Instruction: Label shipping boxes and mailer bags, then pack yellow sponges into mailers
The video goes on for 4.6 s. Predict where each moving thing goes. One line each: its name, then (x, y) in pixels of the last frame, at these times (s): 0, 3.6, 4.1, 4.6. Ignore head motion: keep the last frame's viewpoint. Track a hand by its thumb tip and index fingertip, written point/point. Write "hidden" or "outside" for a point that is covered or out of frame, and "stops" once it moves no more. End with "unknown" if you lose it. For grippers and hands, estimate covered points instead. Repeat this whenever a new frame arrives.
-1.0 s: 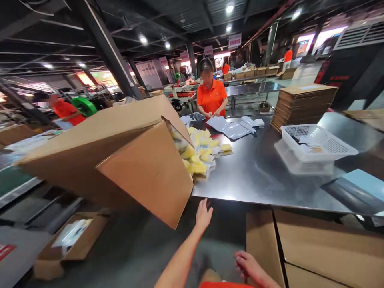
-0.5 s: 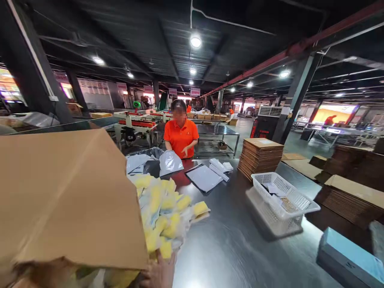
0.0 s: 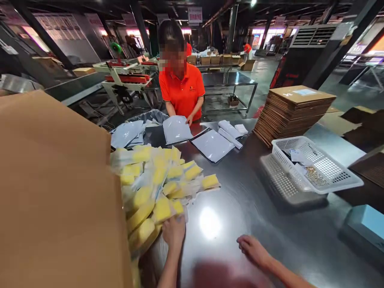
thin rubber band: hidden (291, 244) (339, 181) (333, 179)
right hand: (240, 241)/(238, 245) (300, 247)/(298, 251) (341, 183)/(334, 184) (338, 176)/(333, 178)

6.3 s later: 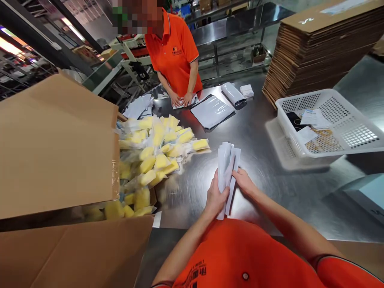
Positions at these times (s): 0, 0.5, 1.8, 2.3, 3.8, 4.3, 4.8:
bundle of gray mailer bags: (227, 178) (231, 175) (226, 176) (225, 183) (198, 146) (193, 108) (197, 113)
left hand: (227, 188)/(218, 170) (234, 193)/(221, 172) (228, 190)/(224, 179) (225, 182)/(219, 175) (177, 148)/(177, 147) (183, 111)/(182, 109) (187, 115)/(185, 114)

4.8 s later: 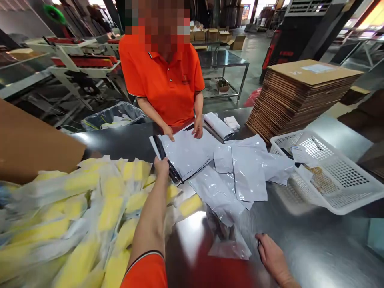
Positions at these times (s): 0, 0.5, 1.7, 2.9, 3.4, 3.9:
bundle of gray mailer bags: (183, 155) (197, 146) stops
gray mailer bag: (229, 241) (229, 241) (262, 276) outside outside outside
gray mailer bag: (217, 194) (217, 194) (217, 194) (217, 194) (215, 192) (235, 265)
left hand: (166, 158)/(163, 155) (201, 195)/(191, 187) (229, 250)/(228, 255) (186, 267)/(178, 259) (225, 279)/(215, 256) (244, 261)/(236, 237)

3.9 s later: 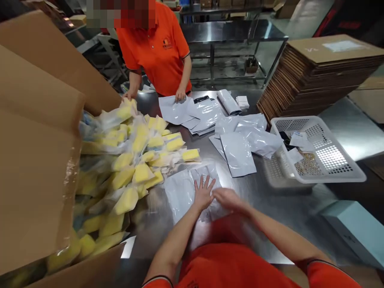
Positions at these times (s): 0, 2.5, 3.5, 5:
gray mailer bag: (208, 189) (192, 202) stops
gray mailer bag: (238, 154) (218, 200) (212, 199) (216, 192)
gray mailer bag: (218, 146) (218, 146) (266, 185) (258, 196)
left hand: (216, 193)/(215, 180) (229, 219)/(227, 198) (223, 202)/(219, 189) (256, 212)/(260, 197)
right hand: (214, 195)/(211, 195) (227, 190)/(226, 191) (265, 214)/(266, 218) (262, 206)/(263, 213)

